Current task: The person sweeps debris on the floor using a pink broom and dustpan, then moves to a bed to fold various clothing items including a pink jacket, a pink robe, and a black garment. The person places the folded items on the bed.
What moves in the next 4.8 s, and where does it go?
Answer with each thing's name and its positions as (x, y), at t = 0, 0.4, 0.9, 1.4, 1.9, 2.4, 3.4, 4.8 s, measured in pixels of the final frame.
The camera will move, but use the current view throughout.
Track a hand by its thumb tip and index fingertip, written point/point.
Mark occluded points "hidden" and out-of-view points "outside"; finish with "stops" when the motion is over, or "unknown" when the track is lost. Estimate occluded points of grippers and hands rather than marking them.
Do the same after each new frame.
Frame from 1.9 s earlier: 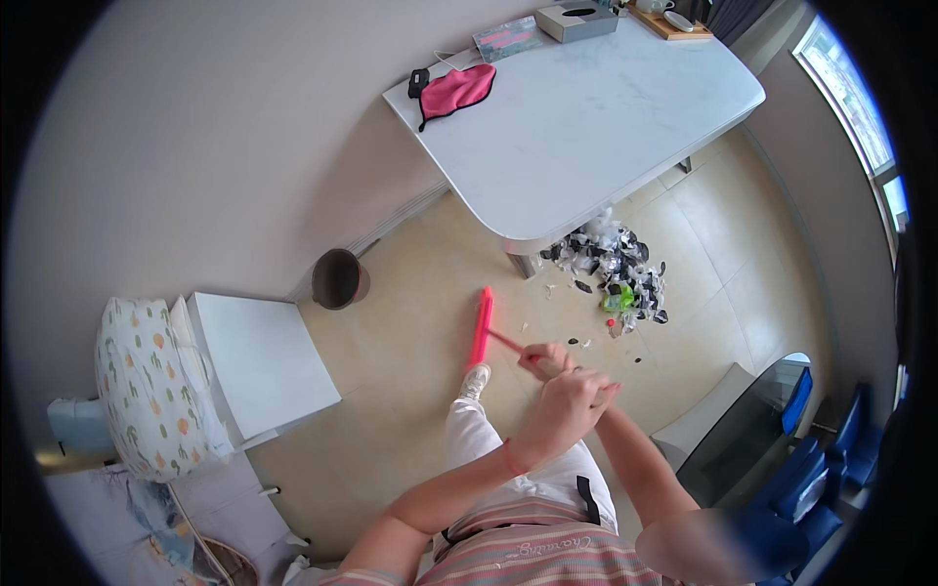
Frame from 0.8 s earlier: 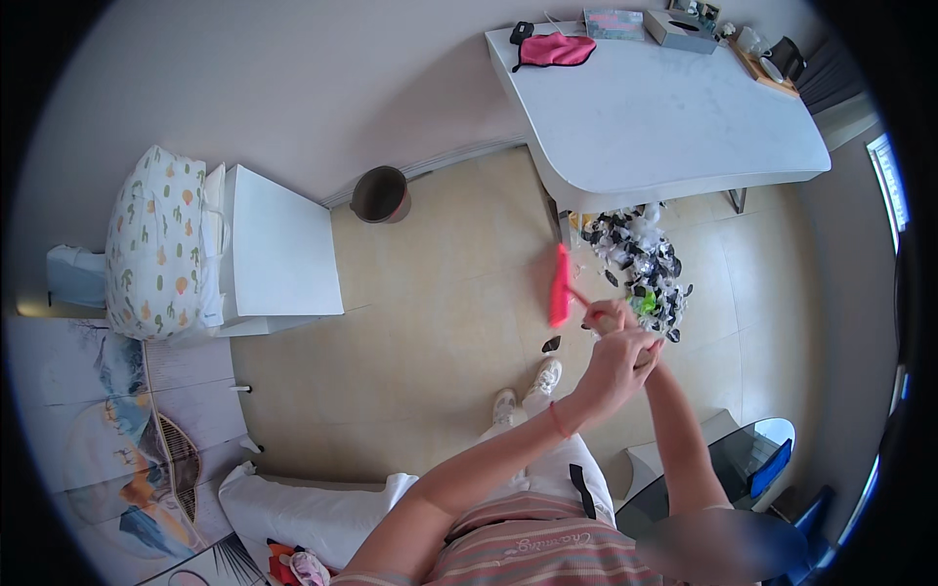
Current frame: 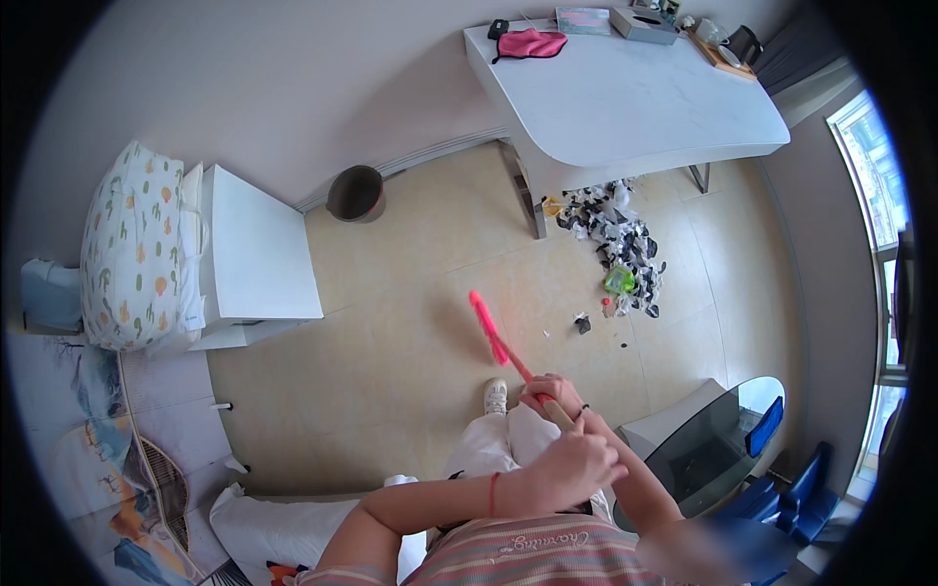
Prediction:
pink broom: (511, 356) (593, 319) (677, 310) (706, 384) (740, 257) (718, 303) (749, 309) (791, 228)
pile of paper and plastic debris: (616, 242) (616, 242) (616, 242) (616, 242) (627, 211) (642, 193) stops
left hand: (618, 482)/(596, 473) (649, 387)/(634, 391) (733, 442)/(715, 427) (742, 383)/(731, 383) (773, 320)/(765, 317) (763, 339)/(756, 336) (784, 349)/(776, 342) (819, 233)/(813, 228)
right hand: (523, 399)/(536, 401) (591, 362)/(603, 360) (656, 374)/(666, 369) (652, 391)/(651, 393) (699, 269)/(699, 276) (662, 319)/(664, 327) (694, 328)/(694, 334) (753, 248)/(753, 250)

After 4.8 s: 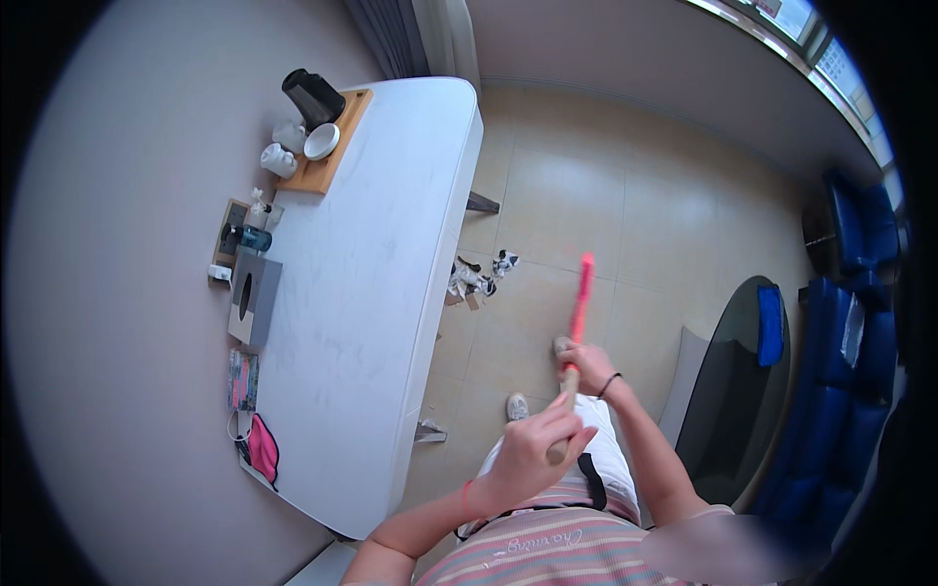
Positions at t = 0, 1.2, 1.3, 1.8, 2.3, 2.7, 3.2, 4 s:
pink broom: (577, 325) (556, 210) (594, 213) (546, 215) (585, 243) (631, 326) (442, 312) (421, 353)
left hand: (592, 433)/(576, 434) (646, 251)/(631, 259) (641, 242)/(629, 247) (563, 220)/(562, 230) (609, 302)/(604, 305) (601, 346)/(597, 350) (533, 380)/(510, 389) (495, 360)/(492, 371)
right hand: (562, 376)/(566, 370) (554, 293)/(559, 289) (584, 291)/(587, 288) (530, 279)/(534, 275) (573, 317)/(577, 312) (600, 366)/(606, 362) (457, 352)/(466, 346) (459, 369)/(461, 358)

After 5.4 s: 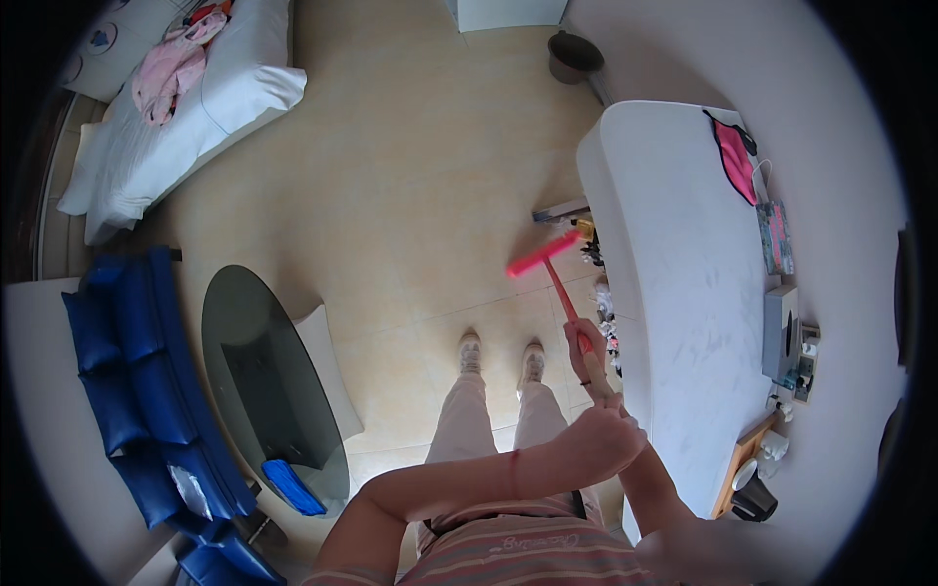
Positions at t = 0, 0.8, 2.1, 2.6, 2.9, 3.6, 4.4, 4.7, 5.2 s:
pink broom: (563, 293) (606, 290) (602, 349) (605, 307) (612, 294) (597, 284) (601, 329) (585, 365) (597, 391)
pile of paper and plastic debris: (602, 300) (602, 300) (602, 300) (602, 300) (602, 300) (602, 300) (575, 352) (551, 393) (594, 397)
left hand: (629, 446)/(618, 443) (641, 439)/(637, 437) (582, 496)/(586, 497) (604, 427)/(604, 431) (593, 422)/(593, 424) (597, 402)/(598, 405) (598, 455)/(595, 456) (556, 522)/(551, 522) (592, 514)/(597, 511)
right hand: (567, 326)/(570, 329) (609, 328)/(610, 327) (613, 377)/(614, 378) (610, 332)/(615, 332) (614, 320)/(618, 318) (601, 305)/(604, 300) (605, 361)/(608, 361) (582, 390)/(585, 393) (595, 411)/(600, 415)

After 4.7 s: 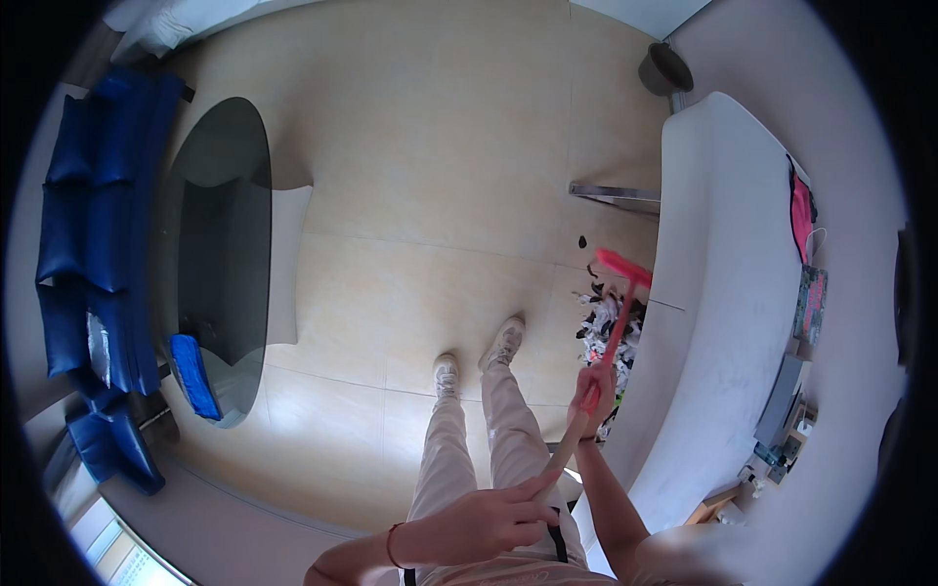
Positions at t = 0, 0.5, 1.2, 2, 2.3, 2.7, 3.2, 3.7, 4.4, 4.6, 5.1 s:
pink broom: (617, 331) (602, 379) (501, 358) (593, 448) (592, 396) (581, 435) (562, 448) (574, 466) (577, 467) (574, 484) (548, 492)
pile of paper and plastic debris: (607, 328) (612, 364) (623, 396) (623, 396) (632, 401) (624, 419) (611, 445) (623, 414) hidden hidden hidden
left hand: (524, 535)/(520, 534) (554, 532)/(563, 530) (485, 577)/(501, 583) outside (531, 480)/(537, 485) (547, 506)/(554, 504) (524, 537)/(530, 534) (501, 569)/(503, 561) (509, 531)/(502, 532) (487, 564)/(488, 560) (487, 558)/(493, 548)
right hand: (584, 371)/(587, 376) (579, 407)/(585, 414) (469, 382)/(482, 383) (522, 445)/(534, 448) (530, 391)/(536, 391) (566, 409)/(574, 414) (524, 454)/(530, 455) (535, 463)/(544, 466) (539, 458)/(548, 459) (534, 475)/(544, 476) (510, 482)/(519, 483)

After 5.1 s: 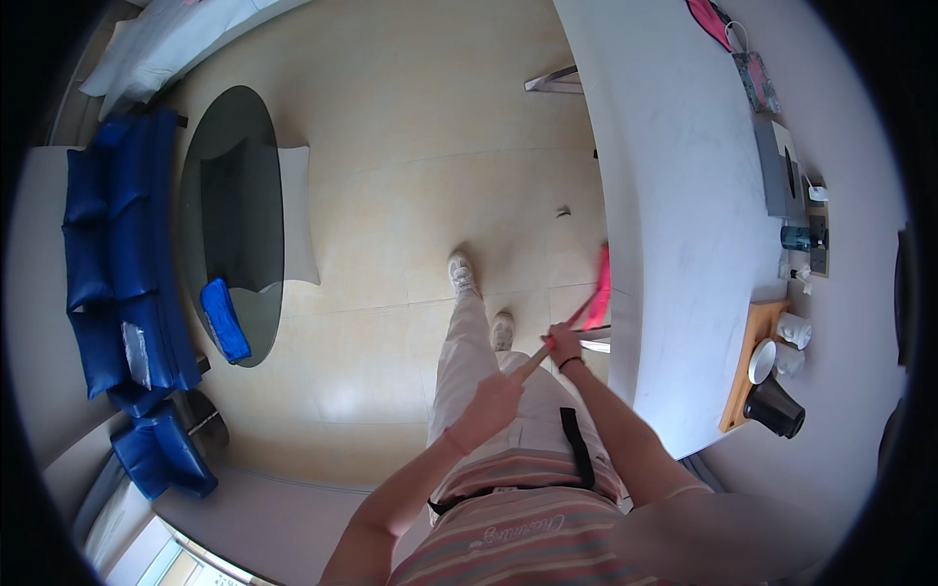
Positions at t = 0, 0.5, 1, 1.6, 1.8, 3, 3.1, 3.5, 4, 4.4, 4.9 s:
pink broom: (575, 316) (563, 300) (524, 185) (416, 106) (454, 121) (526, 81) (532, 74) outside (526, 50) (503, 9) (530, 67)
left hand: (521, 388)/(524, 374) (470, 434)/(473, 404) (462, 243)/(464, 234) (280, 159)/(291, 152) (337, 141)/(346, 148) (493, 43)/(504, 41) (504, 28)/(515, 23) outside outside/(504, 0) outside (497, 13)/(502, 19)
right hand: (540, 338)/(550, 338) (504, 334)/(515, 330) (485, 231)/(497, 232) (367, 190)/(378, 192) (411, 193)/(418, 192) (538, 119)/(542, 118) (548, 114)/(555, 113) (470, 46)/(474, 47) (532, 92)/(538, 92) (452, 58)/(457, 54) (526, 111)/(532, 110)

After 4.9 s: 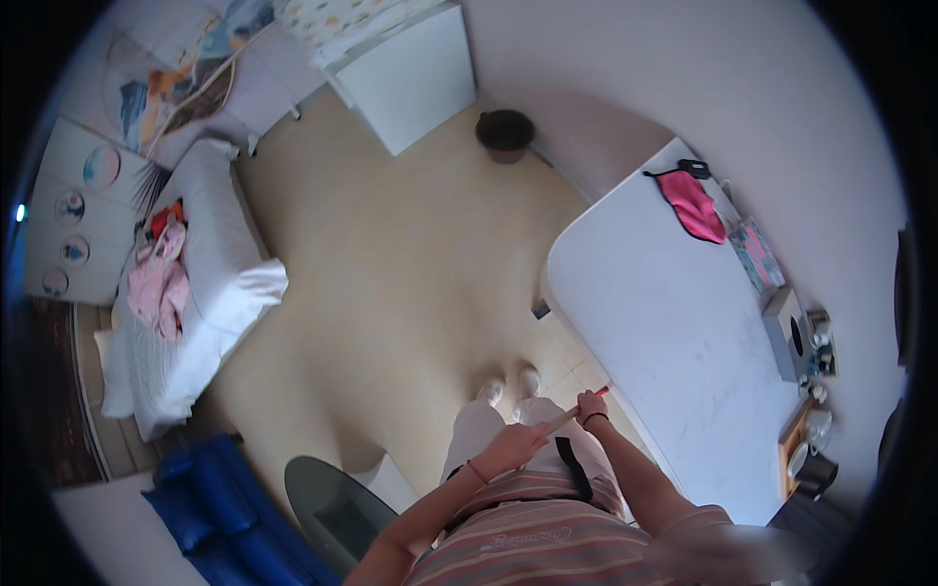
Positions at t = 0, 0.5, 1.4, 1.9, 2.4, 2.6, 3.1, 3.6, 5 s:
pink broom: (575, 410) (595, 476) (533, 579) (666, 577) outside (649, 572) outside (668, 580) outside
left hand: (546, 439)/(548, 428) (548, 464)/(548, 455) (564, 583)/(559, 581) outside outside outside outside outside outside
right hand: (577, 413)/(580, 405) (551, 446)/(554, 445) (528, 529)/(527, 532) (651, 539)/(644, 538) (587, 546)/(578, 548) (636, 529)/(630, 531) (628, 540)/(617, 544) (645, 549)/(639, 549) (699, 557)/(697, 557)

